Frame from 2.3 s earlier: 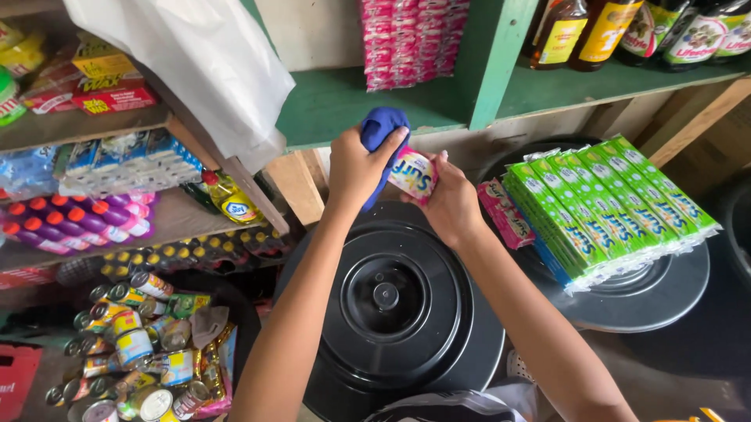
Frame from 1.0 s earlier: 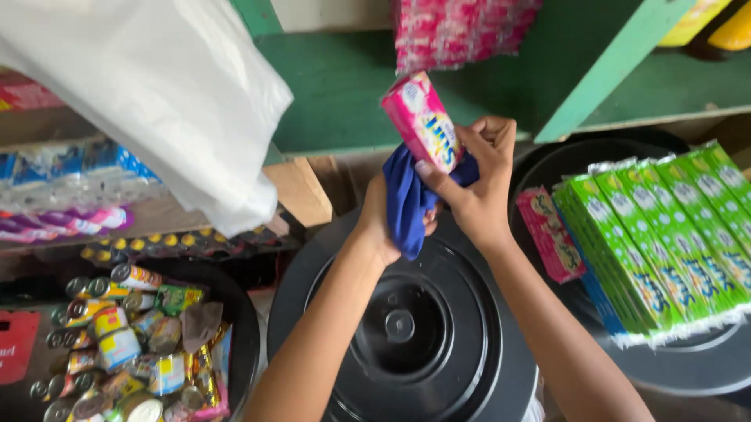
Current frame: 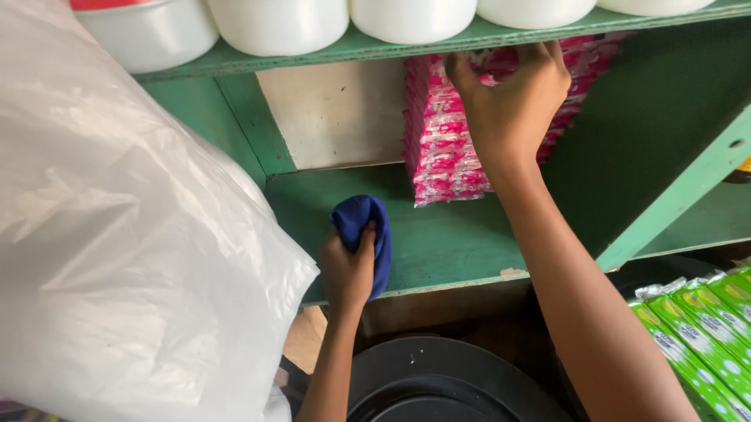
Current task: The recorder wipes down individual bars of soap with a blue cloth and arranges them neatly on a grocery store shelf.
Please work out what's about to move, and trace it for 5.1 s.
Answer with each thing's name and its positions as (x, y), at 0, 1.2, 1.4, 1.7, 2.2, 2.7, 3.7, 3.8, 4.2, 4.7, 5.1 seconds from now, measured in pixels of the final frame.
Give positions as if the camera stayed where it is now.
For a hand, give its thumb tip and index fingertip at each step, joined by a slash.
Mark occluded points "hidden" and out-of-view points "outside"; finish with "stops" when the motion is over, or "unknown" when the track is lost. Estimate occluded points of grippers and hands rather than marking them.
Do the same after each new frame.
blue cloth: (364, 229) (360, 224) (327, 210) (370, 261) outside outside outside outside outside outside outside
pink Surf soap bar: (625, 386) (625, 386) (625, 386) (625, 386) (625, 386) (634, 399) outside outside outside outside outside
left hand: (371, 230)/(365, 236) (367, 225)/(354, 232) (330, 211)/(311, 211) (361, 272)/(350, 260) outside outside outside outside outside outside outside
right hand: (454, 53)/(498, 29) (454, 202)/(485, 155) (544, 356)/(559, 330) outside/(657, 421) (602, 402)/(599, 401) (607, 412)/(602, 408) outside outside outside outside outside

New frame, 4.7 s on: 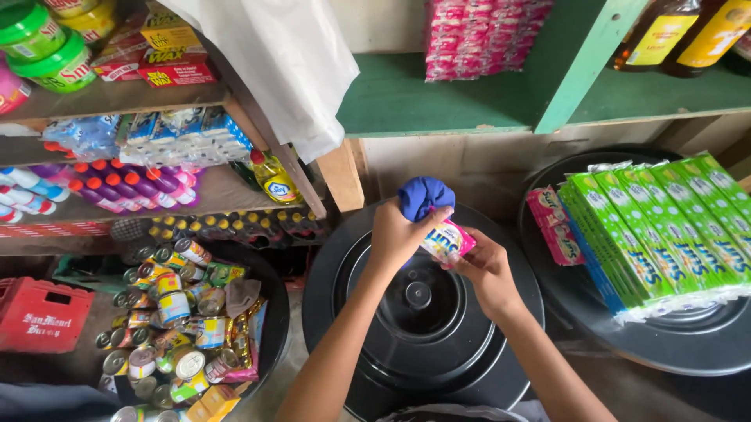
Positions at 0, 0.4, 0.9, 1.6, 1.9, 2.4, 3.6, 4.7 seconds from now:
blue cloth: (425, 197) (416, 196) (479, 230) (404, 93) (386, 80) (379, 82) (380, 89) (396, 83)
pink Surf soap bar: (447, 241) (457, 214) (458, 182) (446, 95) outside outside hidden hidden
left hand: (454, 194)/(434, 201) (410, 167)/(417, 176) (483, 218)/(466, 220) (425, 87)/(425, 86) (397, 78)/(380, 85) (392, 82)/(376, 90) (391, 89)/(374, 94) (407, 93)/(388, 85)
right hand: (444, 257)/(446, 226) (466, 237)/(445, 238) (454, 228)/(436, 217) (447, 137)/(471, 91) (467, 9)/outside outside outside (731, 417)/(747, 417)

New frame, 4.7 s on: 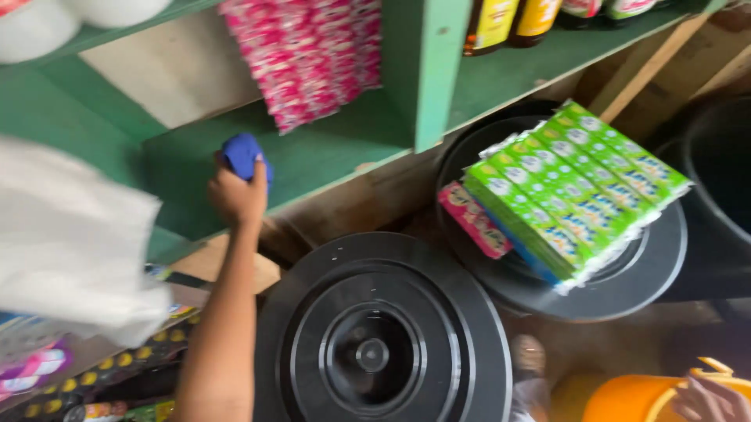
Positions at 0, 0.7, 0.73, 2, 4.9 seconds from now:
blue cloth: (244, 157) (474, 333) (476, 333) (536, 278) (364, 346)
pink Surf soap bar: (488, 238) (488, 238) (488, 238) (488, 238) (482, 256)
left hand: (263, 164)/(235, 162) (472, 321)/(465, 320) (475, 322)/(467, 319) (557, 284)/(517, 277) (331, 258)/(322, 259)
right hand: (689, 382)/(701, 376) (564, 293)/(577, 259) (566, 293)/(578, 258) (581, 310)/(572, 315) (508, 280)/(502, 283)

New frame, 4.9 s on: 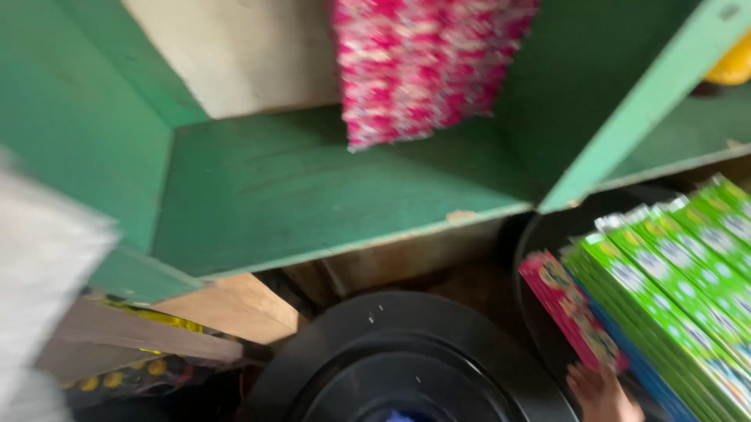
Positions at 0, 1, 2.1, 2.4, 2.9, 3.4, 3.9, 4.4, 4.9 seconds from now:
blue cloth: (399, 417) (552, 381) (374, 294) (316, 214) (312, 215) (313, 213) (312, 210) (318, 214) (317, 216)
pink Surf soap bar: (596, 343) (574, 420) (424, 254) (523, 4) outside outside (495, 157) (487, 166) (473, 161)
left hand: (373, 291)/(361, 288) (548, 386)/(529, 369) (377, 252)/(378, 219) (312, 202)/(311, 197) (306, 199)/(305, 202) (306, 197)/(305, 200) (311, 197)/(306, 197) (318, 200)/(300, 192) (318, 204)/(299, 194)
right hand: (604, 372)/(591, 371) outside (451, 294)/(434, 253) (526, 75)/(506, 54) outside outside (495, 192)/(510, 187) (495, 193)/(500, 186) (473, 177)/(492, 191)

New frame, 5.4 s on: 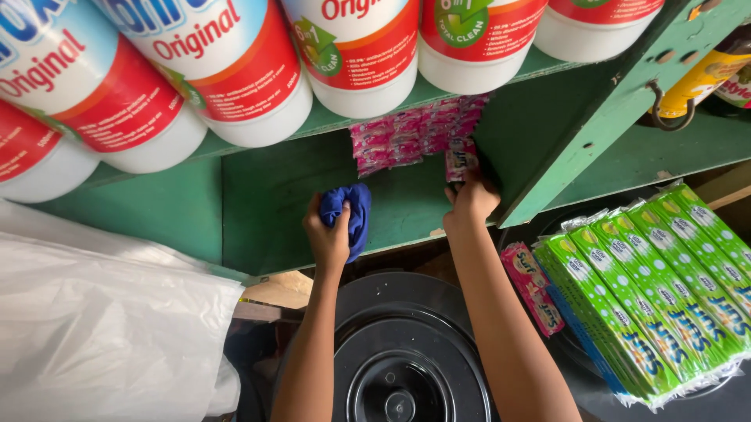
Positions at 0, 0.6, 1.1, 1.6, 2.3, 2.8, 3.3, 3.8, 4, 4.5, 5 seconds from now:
blue cloth: (349, 215) (351, 214) (353, 211) (330, 207) (491, 322) (497, 336) (508, 327) (503, 336) (497, 350) (487, 349) (383, 395)
pink Surf soap bar: (461, 161) (430, 172) (472, 159) (475, 148) stops
pink Surf soap bar: (519, 264) (519, 264) (519, 264) (519, 264) (519, 264) (521, 248) (519, 255) (528, 297) (523, 298) (538, 393) outside
left hand: (349, 206)/(340, 201) (352, 204)/(343, 199) (354, 203)/(341, 196) (332, 190)/(302, 185) (488, 308)/(469, 302) (496, 317)/(479, 322) (503, 308)/(488, 313) (502, 323)/(489, 323) (499, 336)/(487, 335) (501, 363)/(478, 344) (414, 388)/(390, 364)
right hand: (472, 170)/(478, 173) (423, 182)/(432, 186) (473, 187)/(486, 183) (491, 261)/(490, 243) (533, 271)/(533, 274) (521, 260)/(517, 265) (522, 281)/(522, 280) (537, 304)/(527, 307) (521, 301)/(522, 306) (502, 376)/(502, 370) (460, 419)/(452, 406)

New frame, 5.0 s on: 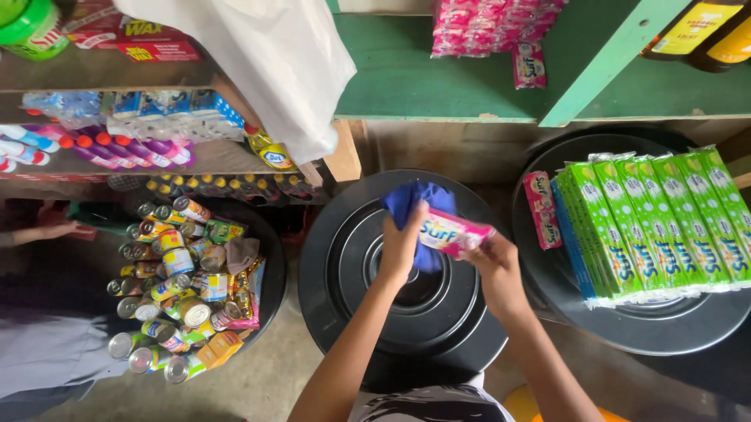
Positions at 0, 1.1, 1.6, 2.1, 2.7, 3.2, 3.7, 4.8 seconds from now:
blue cloth: (415, 213) (436, 206) (442, 208) (436, 215) (450, 221) (472, 225) (499, 253) (540, 242)
pink Surf soap bar: (453, 234) (518, 61) (535, 62) (527, 61) stops
pink Surf soap bar: (547, 229) (547, 229) (547, 229) (547, 229) (547, 229) (547, 229) (532, 233) (505, 216)
left hand: (443, 201)/(423, 202) (433, 183)/(433, 185) (434, 182)/(434, 192) (432, 190)/(435, 197) (442, 194)/(446, 206) (452, 197)/(465, 203) (478, 225)/(489, 233) (540, 240)/(524, 226)
right hand: (467, 242)/(463, 231) (497, 91)/(514, 68) (496, 113)/(513, 94) (482, 100)/(507, 72) (466, 111)/(478, 85) (505, 166)/(512, 152) (517, 241)/(547, 244) (517, 253)/(512, 243)

